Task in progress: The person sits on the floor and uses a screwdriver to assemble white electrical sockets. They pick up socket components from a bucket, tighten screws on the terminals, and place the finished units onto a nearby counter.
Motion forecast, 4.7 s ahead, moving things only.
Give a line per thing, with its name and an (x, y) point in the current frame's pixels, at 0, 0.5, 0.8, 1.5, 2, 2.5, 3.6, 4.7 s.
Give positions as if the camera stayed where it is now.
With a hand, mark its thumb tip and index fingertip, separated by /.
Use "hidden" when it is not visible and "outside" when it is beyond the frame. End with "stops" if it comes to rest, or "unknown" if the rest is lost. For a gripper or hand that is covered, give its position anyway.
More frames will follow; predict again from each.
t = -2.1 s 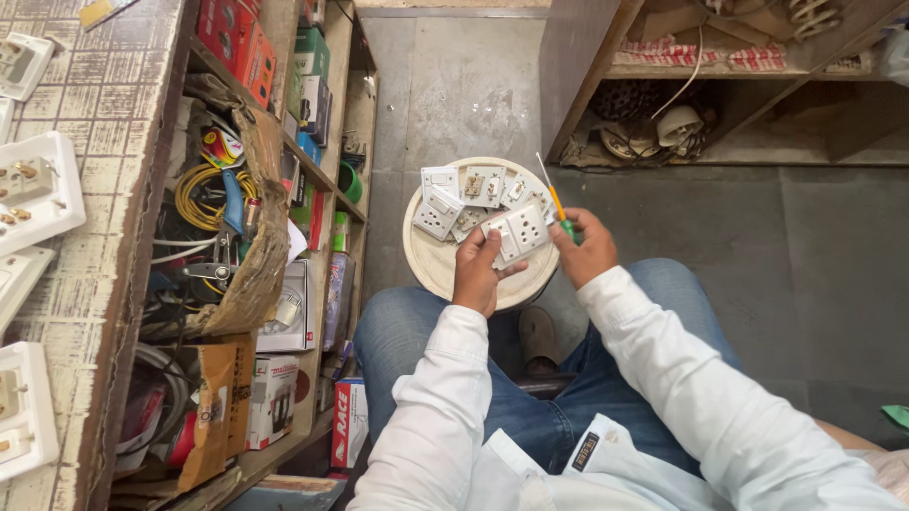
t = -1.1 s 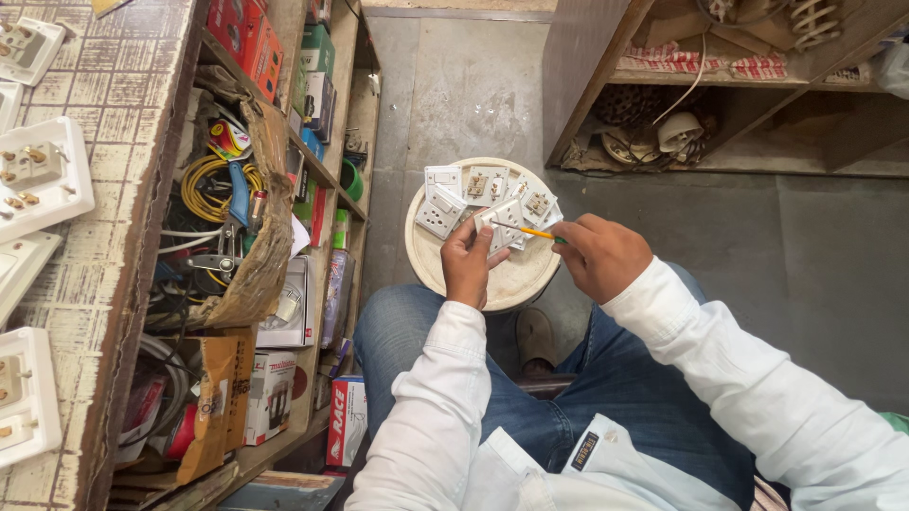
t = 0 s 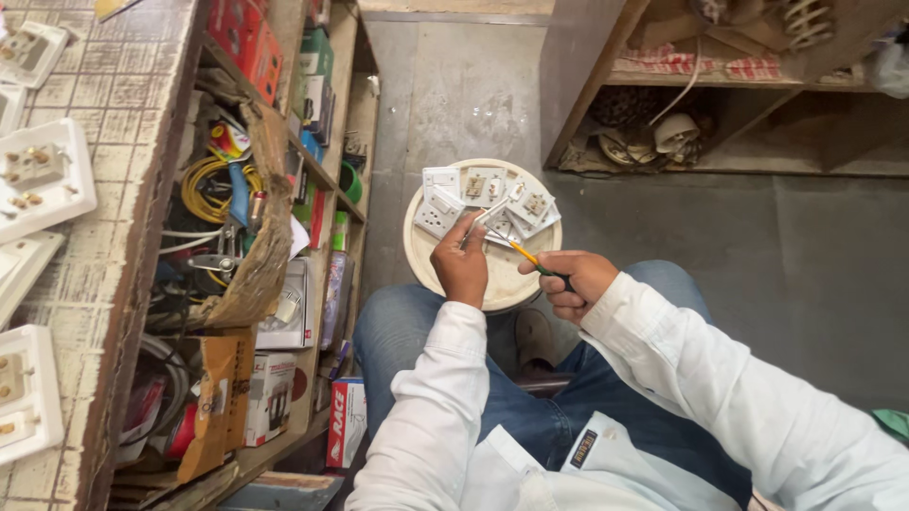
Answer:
yellow and green screwdriver: (527, 257) (550, 216) (544, 220) (533, 231) (531, 230) (531, 233) (538, 218) (579, 250)
white switch socket plate: (491, 220) (515, 235) (511, 239) (81, 51) (43, 49) stops
white switch socket plate: hidden outside outside outside outside outside hidden (508, 251)
white socket with brass terminals: (41, 176) (41, 176) (41, 176) (41, 176) (48, 140) (2, 117) (18, 178) (18, 178)
left hand: (482, 229)/(477, 215) (493, 236)/(500, 220) (495, 231)/(499, 224) (42, 57)/outside (65, 167)/outside (29, 159)/outside unknown
right hand: (546, 258)/(527, 271) (537, 238)/(543, 232) (534, 240)/(540, 234) (530, 247)/(530, 249) (529, 246)/(528, 247) (528, 248)/(527, 248) (541, 231)/(537, 234) (600, 266)/(598, 250)

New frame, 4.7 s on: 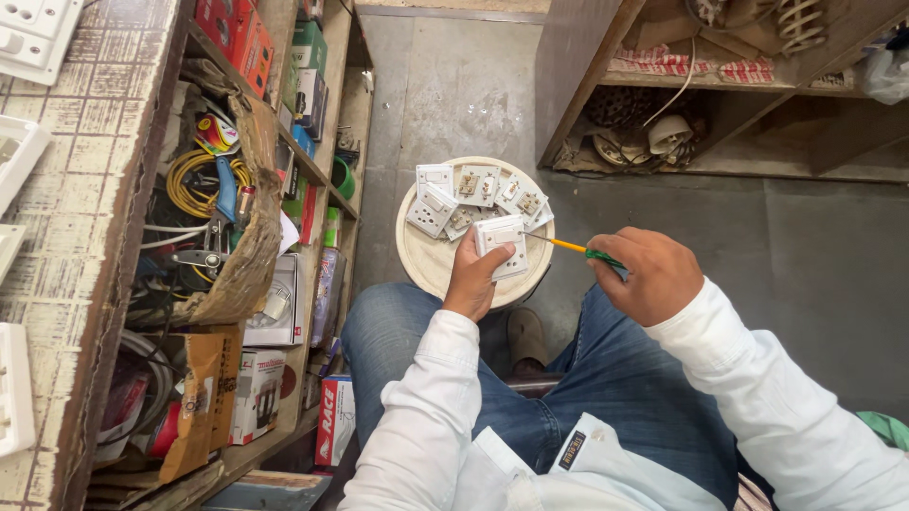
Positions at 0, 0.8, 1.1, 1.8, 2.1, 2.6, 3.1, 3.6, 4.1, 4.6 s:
right hand: (593, 263)/(592, 247) (579, 261)/(588, 249) (581, 262)/(591, 240) (573, 253)/(586, 240) (575, 255)/(585, 234) (573, 249)/(595, 240) (575, 259)/(582, 238) (584, 256)/(587, 242) (586, 254)/(580, 237) (577, 262)/(587, 253)

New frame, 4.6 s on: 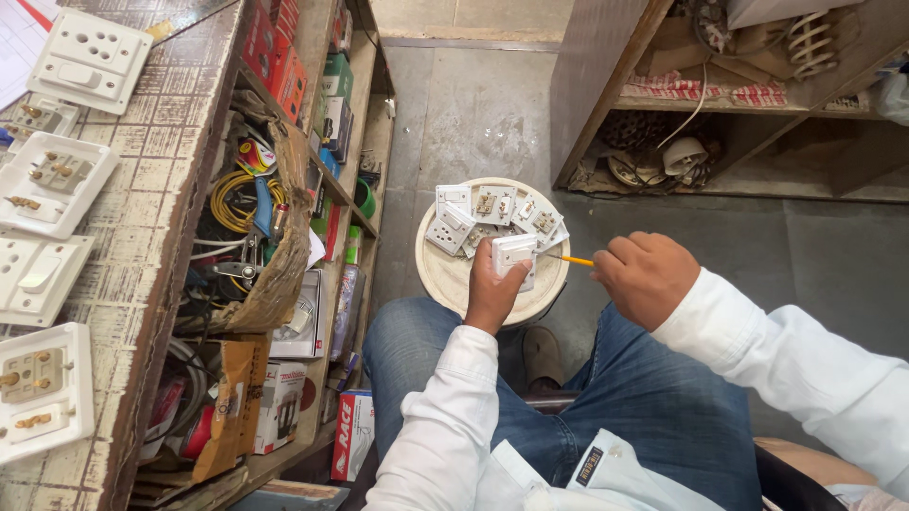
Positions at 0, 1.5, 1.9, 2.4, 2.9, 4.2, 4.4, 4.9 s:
yellow and green screwdriver: (581, 261) (577, 274) (571, 264) (569, 273) (567, 272) (556, 264) stops
right hand: (597, 278)/(606, 269) (590, 276)/(593, 281) (607, 290)/(591, 268) (598, 296)/(592, 281) (585, 277)/(575, 288) (586, 281)/(578, 265) stops

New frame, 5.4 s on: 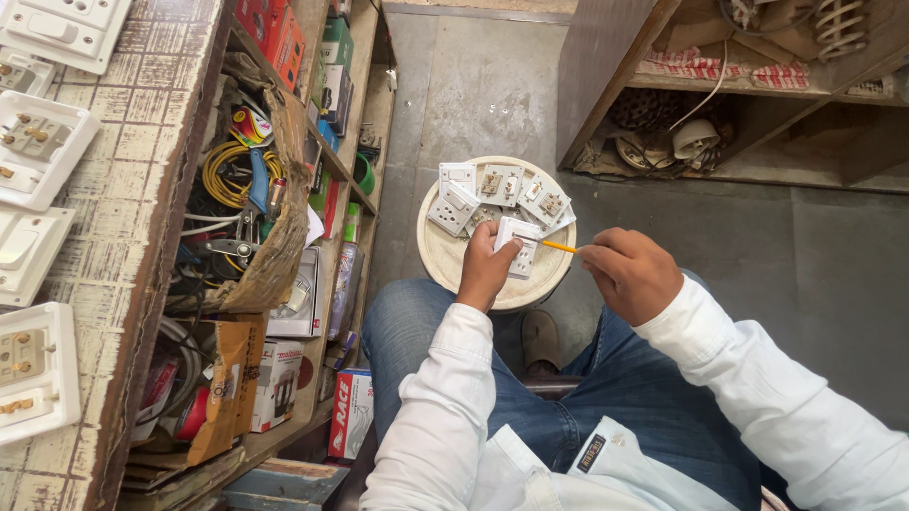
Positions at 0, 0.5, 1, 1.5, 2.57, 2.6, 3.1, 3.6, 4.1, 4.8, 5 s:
yellow and green screwdriver: (561, 247) (558, 246) (554, 241) (553, 247) (560, 259) (562, 259) (563, 258) (568, 220) (574, 219) (573, 242) (574, 240)
white switch socket plate: (517, 246) (515, 245) (511, 243) (508, 244) (511, 239) (512, 239) (515, 239) (524, 229) (503, 223) stops
left hand: (520, 242)/(511, 228) (518, 242)/(509, 227) (517, 241)/(509, 228) (514, 243)/(505, 230) (518, 244)/(503, 231) (518, 244)/(504, 231) (519, 245)/(507, 229) (524, 243)/(511, 206) (521, 238)/(515, 212) stops
right hand: (587, 265)/(582, 251) (588, 257)/(590, 239) (586, 261)/(586, 240) (586, 266)/(585, 250) (570, 260)/(562, 277) (572, 262)/(566, 274) (579, 254)/(573, 271) (546, 248)/(558, 237) (588, 244)/(583, 219) (595, 259)/(595, 243) (594, 260)/(594, 242)

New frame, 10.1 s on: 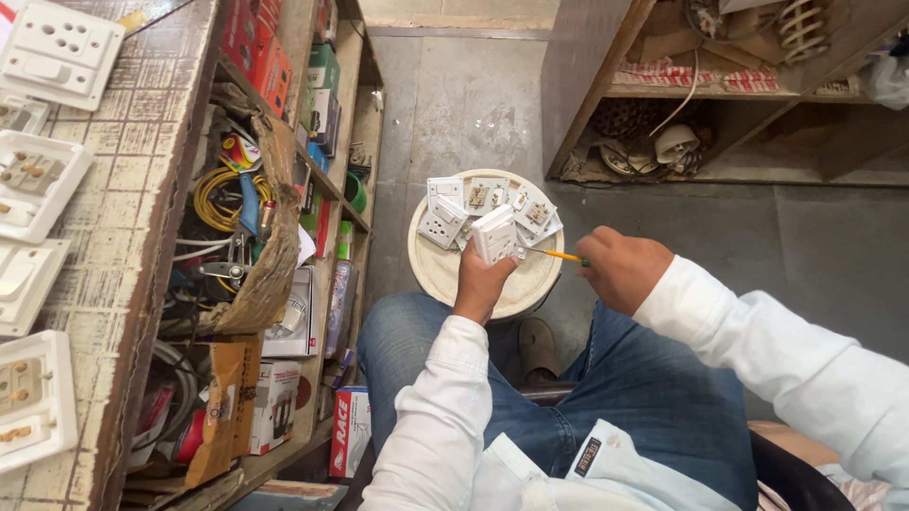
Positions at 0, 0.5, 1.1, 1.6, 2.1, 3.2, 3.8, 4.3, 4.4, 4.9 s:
white switch socket plate: (494, 236) (504, 238) (500, 236) (510, 237) (510, 239) (510, 245) stops
left hand: (518, 259)/(507, 227) (518, 263)/(508, 234) (508, 259)/(485, 230) (516, 249)/(506, 230) (514, 248)/(508, 227) (517, 254)/(508, 235) stops
right hand: (580, 274)/(583, 253) (579, 266)/(578, 267) (599, 276)/(597, 263) (584, 268)/(587, 255) (585, 270)/(585, 256) (574, 271)/(585, 257) (574, 270)/(591, 268) (575, 269)/(588, 266) (574, 272)/(580, 259) (571, 282)/(564, 278)

